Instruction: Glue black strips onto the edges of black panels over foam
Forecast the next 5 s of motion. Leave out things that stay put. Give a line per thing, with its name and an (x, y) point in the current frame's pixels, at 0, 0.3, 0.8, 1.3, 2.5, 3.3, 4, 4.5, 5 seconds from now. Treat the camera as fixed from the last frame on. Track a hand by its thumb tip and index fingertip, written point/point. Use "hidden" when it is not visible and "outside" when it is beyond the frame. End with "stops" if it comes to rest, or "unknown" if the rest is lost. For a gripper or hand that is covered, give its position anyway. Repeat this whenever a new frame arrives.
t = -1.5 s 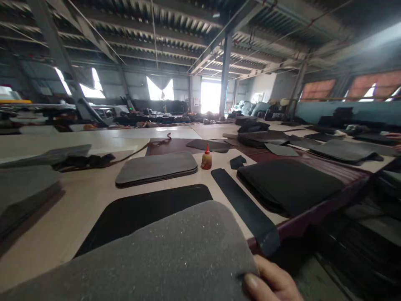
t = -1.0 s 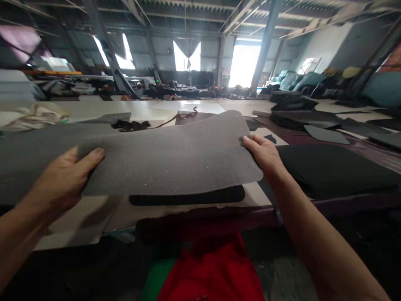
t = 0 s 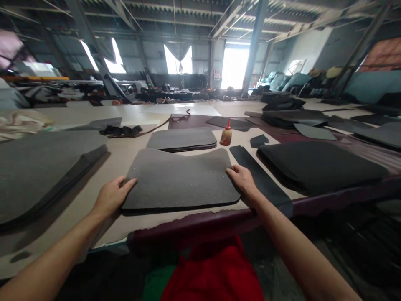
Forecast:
gray foam sheet: (180, 180) (182, 182) (182, 181) (183, 182) (188, 185) (182, 183) stops
left hand: (137, 179)/(133, 184) (138, 181)/(133, 186) (139, 182)/(134, 188) (140, 183)/(134, 189) (135, 190)/(129, 197) (146, 183)/(146, 180) (222, 182)/(226, 173) (191, 177)/(187, 167) (165, 175)/(158, 166)
right hand: (227, 169)/(228, 175) (227, 170)/(228, 174) (227, 172)/(228, 174) (227, 174)/(231, 169) (224, 178)/(225, 179) (218, 176)/(216, 174) (223, 178)/(219, 174) (226, 182)/(221, 179) (224, 179)/(222, 176)

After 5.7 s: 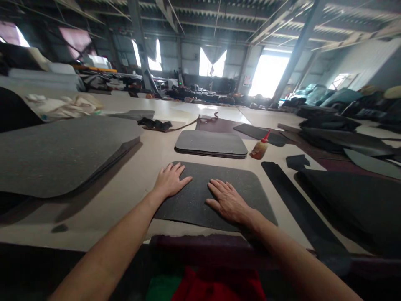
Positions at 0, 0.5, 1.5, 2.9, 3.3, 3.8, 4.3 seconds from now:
gray foam sheet: (212, 194) (212, 194) (212, 194) (212, 194) (212, 194) (216, 215) (216, 131)
left hand: (190, 177)/(184, 167) (190, 178)/(184, 167) (187, 175)/(183, 165) (191, 212)/(192, 192) (169, 210)/(173, 190) (139, 252)/(163, 224) (150, 146)/(152, 152)
right hand: (206, 200)/(208, 183) (207, 183)/(208, 172) (193, 181)/(196, 168) (227, 209)/(228, 190) (251, 225)/(244, 205) (277, 255)/(256, 234) (268, 142)/(260, 143)

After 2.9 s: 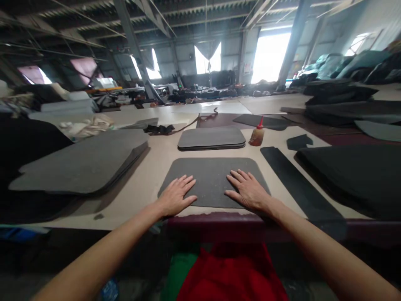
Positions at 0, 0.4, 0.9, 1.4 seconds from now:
gray foam sheet: (213, 181) (213, 181) (212, 196) (201, 125)
left hand: (195, 198)/(195, 181) (177, 198)/(179, 182) (157, 231)/(172, 208) (152, 146)/(155, 151)
right hand: (226, 192)/(227, 177) (249, 203)/(243, 188) (271, 225)/(251, 210) (251, 127)/(246, 130)

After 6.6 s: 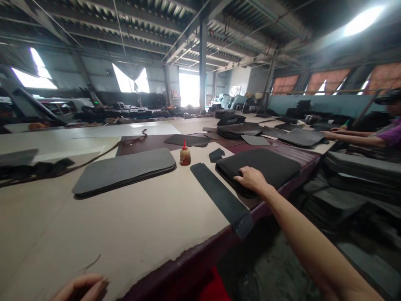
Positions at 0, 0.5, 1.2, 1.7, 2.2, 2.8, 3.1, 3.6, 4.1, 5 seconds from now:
black rounded panel: (263, 167) (248, 165) (103, 266) (119, 258) (131, 240) stops
glue bottle with red nozzle: (185, 155) (185, 155) (185, 155) (185, 155) (185, 155) (185, 155) (185, 155) (185, 155) (185, 155) (148, 207)
right hand: (235, 177)/(240, 176) (239, 161)/(235, 156) (167, 199)/(168, 195) unknown

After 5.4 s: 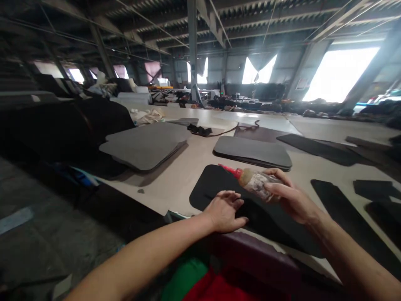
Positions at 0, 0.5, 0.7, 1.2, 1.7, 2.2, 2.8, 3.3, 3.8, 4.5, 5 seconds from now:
glue bottle with red nozzle: (257, 183) (230, 181) (228, 181) (233, 176) (221, 187) (219, 189) (217, 188) (220, 175) (223, 163) (238, 157) (271, 166)
left hand: (248, 223)/(244, 204) (248, 221)/(244, 204) (249, 222)/(245, 203) (249, 222)/(244, 204) (248, 221)/(244, 200) (248, 221)/(241, 201) (248, 221)/(243, 204) (249, 222)/(244, 204) (248, 222)/(244, 204) (247, 220)/(245, 203) (242, 211)/(239, 197)
right hand: (265, 185)/(263, 175) (235, 178)/(239, 170) (234, 178)/(237, 173) (235, 177)/(240, 169) (222, 189)/(225, 178) (217, 190)/(219, 180) (215, 190)/(215, 180) (219, 175)/(221, 169) (222, 162)/(223, 158) (236, 157)/(239, 153) unknown

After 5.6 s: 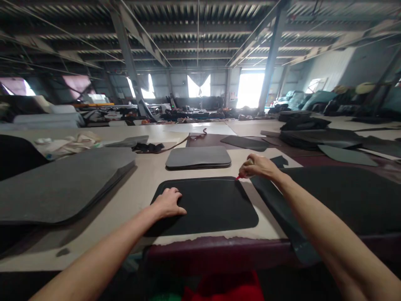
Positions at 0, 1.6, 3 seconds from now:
glue bottle with red nozzle: (247, 168) (265, 212) (207, 196)
left hand: (186, 213)/(182, 197) (186, 210)/(182, 194) (170, 197)/(182, 193)
right hand: (244, 167)/(247, 163) (261, 212)/(262, 200) (207, 192)/(211, 185)

